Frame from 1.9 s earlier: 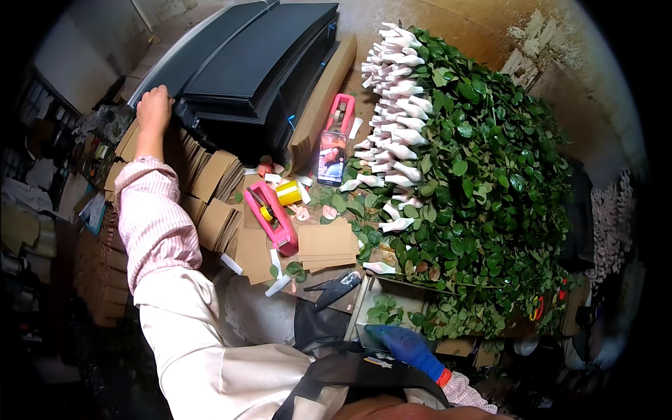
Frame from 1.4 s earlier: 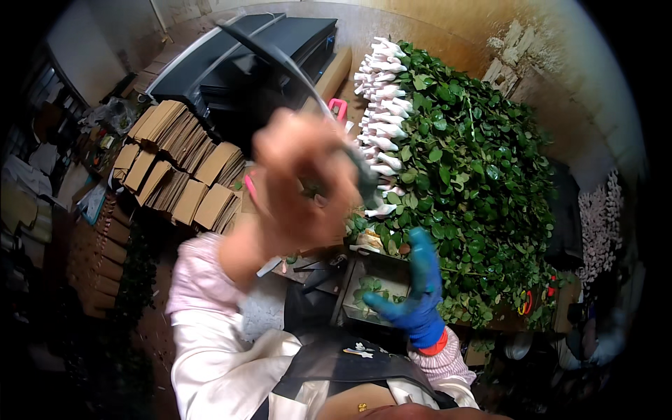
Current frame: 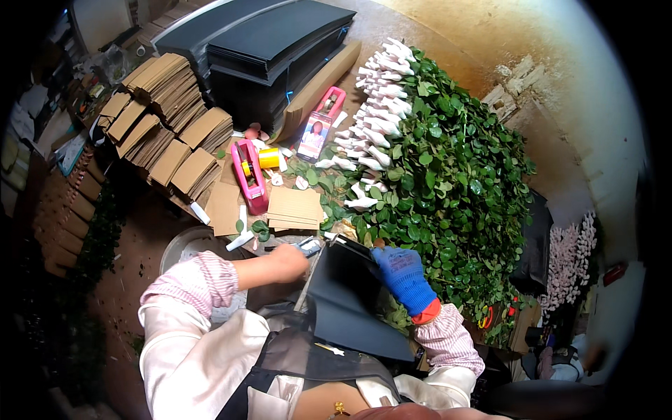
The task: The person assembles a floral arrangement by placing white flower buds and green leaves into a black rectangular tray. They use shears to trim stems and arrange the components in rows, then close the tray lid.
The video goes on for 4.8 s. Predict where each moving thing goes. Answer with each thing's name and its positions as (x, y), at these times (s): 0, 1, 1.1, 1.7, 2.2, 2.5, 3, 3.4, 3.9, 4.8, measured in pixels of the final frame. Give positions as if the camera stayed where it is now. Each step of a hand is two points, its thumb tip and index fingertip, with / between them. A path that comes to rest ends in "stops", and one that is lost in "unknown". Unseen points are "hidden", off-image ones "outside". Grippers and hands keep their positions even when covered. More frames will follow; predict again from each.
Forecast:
black corrugated sheet: (346, 296) (354, 285) (355, 283) (343, 271) (357, 285) (344, 286) (355, 287) (356, 283) (359, 285) (361, 280)
brown cardboard card: (294, 205) (294, 205) (294, 205) (288, 201) (313, 239) (330, 186) (340, 279) (341, 274) (346, 273) (347, 271)
brown cardboard card: hidden hidden hidden hidden (312, 242) (293, 201) (278, 181) stops
left hand: (304, 279)/(294, 271) (339, 298)/(357, 268) (340, 298)/(358, 268) (344, 296)/(357, 273) (340, 300)/(355, 271) (336, 301)/(350, 271) (322, 291)/(335, 272) (329, 284)/(337, 275) (321, 293)/(335, 278) (302, 154)/(293, 139)
right hand: (370, 266)/(378, 258) (336, 315)/(338, 279) (333, 316)/(334, 286) (295, 207)/(297, 200) (319, 255)/(328, 236) (332, 201)/(342, 177) (347, 279)/(345, 284) (340, 276)/(347, 283) (413, 268)/(423, 258) (453, 179)/(457, 171)

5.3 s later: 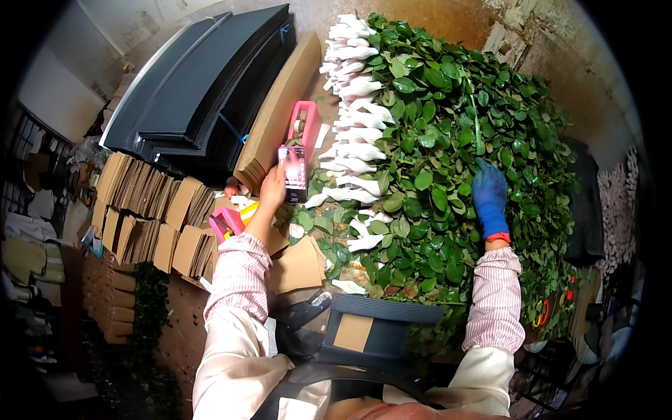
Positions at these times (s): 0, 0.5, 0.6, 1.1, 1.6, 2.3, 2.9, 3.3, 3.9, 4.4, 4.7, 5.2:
bunch of leafy pink roses: hidden (466, 176) (472, 171) (484, 196) (491, 194) (474, 226) (405, 337) (410, 339) (404, 341) stops
leafy pink rose: hidden hidden hidden hidden hidden hidden hidden hidden hidden (460, 255) (481, 263) (444, 325)
left hand: (286, 164)/(283, 168) (311, 311)/(306, 312) (339, 329)/(334, 326) (353, 338)/(366, 324) (350, 338)/(363, 324) (350, 338)/(362, 324) (341, 306)/(352, 301) (351, 343)/(363, 329) (347, 341)/(353, 332) (347, 340)/(354, 333) (350, 337)/(354, 328) (346, 333)/(348, 313)
right hand: (480, 173)/(481, 160) (488, 198)/(492, 175) (496, 197)/(499, 175) (514, 229)/(516, 205) (525, 236)/(533, 208) (531, 246)/(529, 227) (460, 356)/(453, 342) (438, 350)/(446, 323) (434, 349)/(430, 329) (464, 256)/(461, 240) (479, 276)/(483, 259) (477, 328)/(472, 315)

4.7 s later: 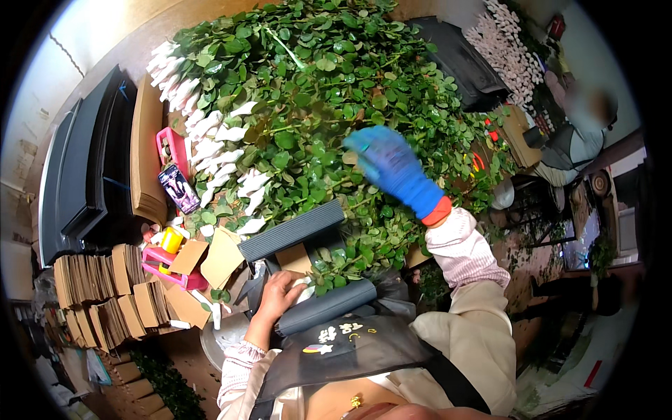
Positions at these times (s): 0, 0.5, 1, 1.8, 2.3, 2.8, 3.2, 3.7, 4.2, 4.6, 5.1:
leafy pink rose: (346, 147) (355, 216) (353, 252) (353, 252) (353, 252) (353, 252) (353, 252) (353, 252) (353, 252) (343, 247) (330, 253)
leafy pink rose: hidden hidden (346, 132) (371, 231) (354, 238) (354, 238) (354, 238) (354, 238) (343, 235) (332, 243) (332, 243)
leafy pink rose: hidden hidden hidden hidden (334, 131) (334, 237) (290, 260) (298, 245) (292, 251) stops
white mesh bud sleeve: hidden hidden hidden hidden hidden (296, 257) (297, 255) (265, 264) (263, 265) hidden hidden
left hand: (305, 287)/(303, 278) (301, 287)/(291, 270) (303, 285)/(295, 264) (298, 275)/(287, 259) (300, 274)/(293, 260) (298, 267)/(290, 258) (299, 262)/(287, 255) (265, 266)/(267, 275) (258, 267)/(258, 267) (280, 273)/(279, 276) (288, 285)/(285, 289)
right hand: (358, 160)/(347, 143) (394, 202)/(375, 193) (350, 155)/(347, 132) (383, 225)/(373, 219) (333, 149)/(326, 138) (384, 225)/(375, 213) (328, 254)/(327, 237) (328, 247)/(328, 229) (328, 255)/(327, 232) (329, 264)/(331, 239) (329, 273)/(334, 247)

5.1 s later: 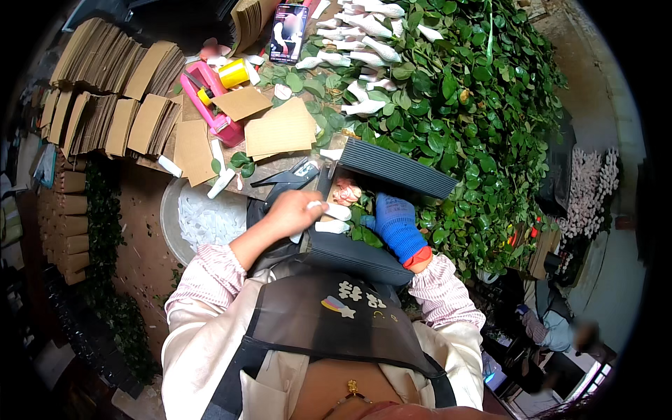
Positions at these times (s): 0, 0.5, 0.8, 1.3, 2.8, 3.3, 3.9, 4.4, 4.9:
white mesh bud sleeve: (334, 211) (291, 238) (247, 245) hidden hidden hidden hidden hidden hidden
white mesh bud sleeve: (332, 226) (331, 224) (289, 213) hidden hidden hidden hidden hidden hidden
left hand: (323, 206)/(314, 206) (327, 225)/(317, 219) (281, 216)/(274, 213) (329, 233)/(326, 187) (334, 202)/(330, 194) (322, 198)/(313, 185) (341, 210)/(326, 186) (340, 196)/(331, 182) (336, 197)/(328, 184)
right hand: (359, 221)/(381, 204) (354, 234)/(358, 225) (347, 232)/(353, 225) (340, 231)/(350, 224) (349, 214)/(353, 205) (348, 213)/(352, 204) (353, 198)/(360, 193) (353, 205)/(358, 196) (351, 206)/(348, 190)

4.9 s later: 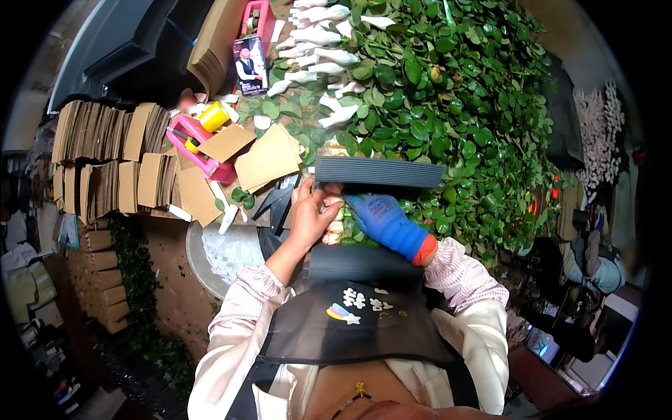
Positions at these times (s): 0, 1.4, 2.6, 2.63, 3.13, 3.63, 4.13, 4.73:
black corrugated sheet: hidden (274, 93) (376, 184) (375, 184) (374, 181) (380, 177) (377, 185) (370, 187)
brown cardboard card: (268, 157) (268, 157) (268, 157) (268, 157) (268, 157) (243, 144) (347, 218) (355, 218)
left hand: (338, 207)/(328, 196) (328, 207)/(341, 194) (358, 235)/(363, 196) (358, 237)/(362, 196) (357, 232)/(363, 208) (358, 230)/(363, 202) (339, 229)/(341, 207) (339, 226)/(340, 220)
right hand: (355, 212)/(349, 198) (387, 207)/(364, 173) (369, 243)/(361, 225) (364, 240)/(355, 217) (284, 192)/(269, 162) (282, 155)/(265, 137) (360, 218)/(365, 225) (444, 166)/(446, 140)

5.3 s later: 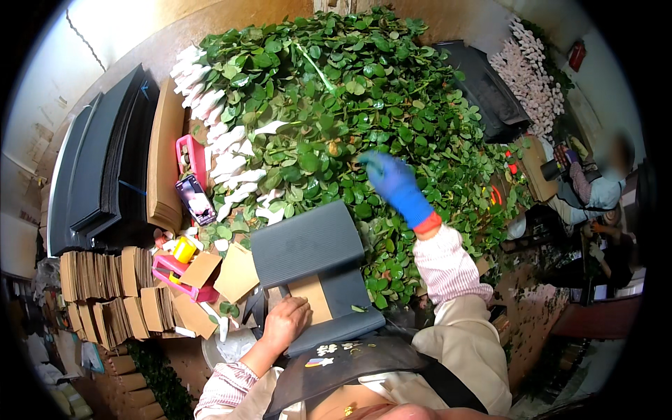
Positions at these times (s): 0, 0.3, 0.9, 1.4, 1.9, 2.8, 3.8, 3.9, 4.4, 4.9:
leafy pink rose: (352, 142) (354, 128) (350, 162) (378, 282) (385, 294) (373, 301) stops
leafy pink rose: hidden hidden hidden hidden hidden hidden (385, 261) (388, 266) (378, 274) (378, 274)
left hand: (309, 312)/(308, 305) (310, 312)/(308, 305) (311, 307)/(310, 302) (313, 323)/(295, 283) (311, 321)/(312, 306) (313, 324)/(309, 306) (309, 312)/(294, 283) (312, 313)/(297, 284) (311, 306)/(305, 298) (313, 299)/(313, 293)
right hand: (368, 169)/(361, 159) (368, 131)/(365, 122) (412, 163)/(407, 149) (455, 254)/(446, 246) (416, 234)/(421, 216) (398, 286)/(384, 277) (421, 254)/(397, 247) (417, 261)/(398, 257) (341, 155)/(337, 145) (343, 155)/(337, 148)

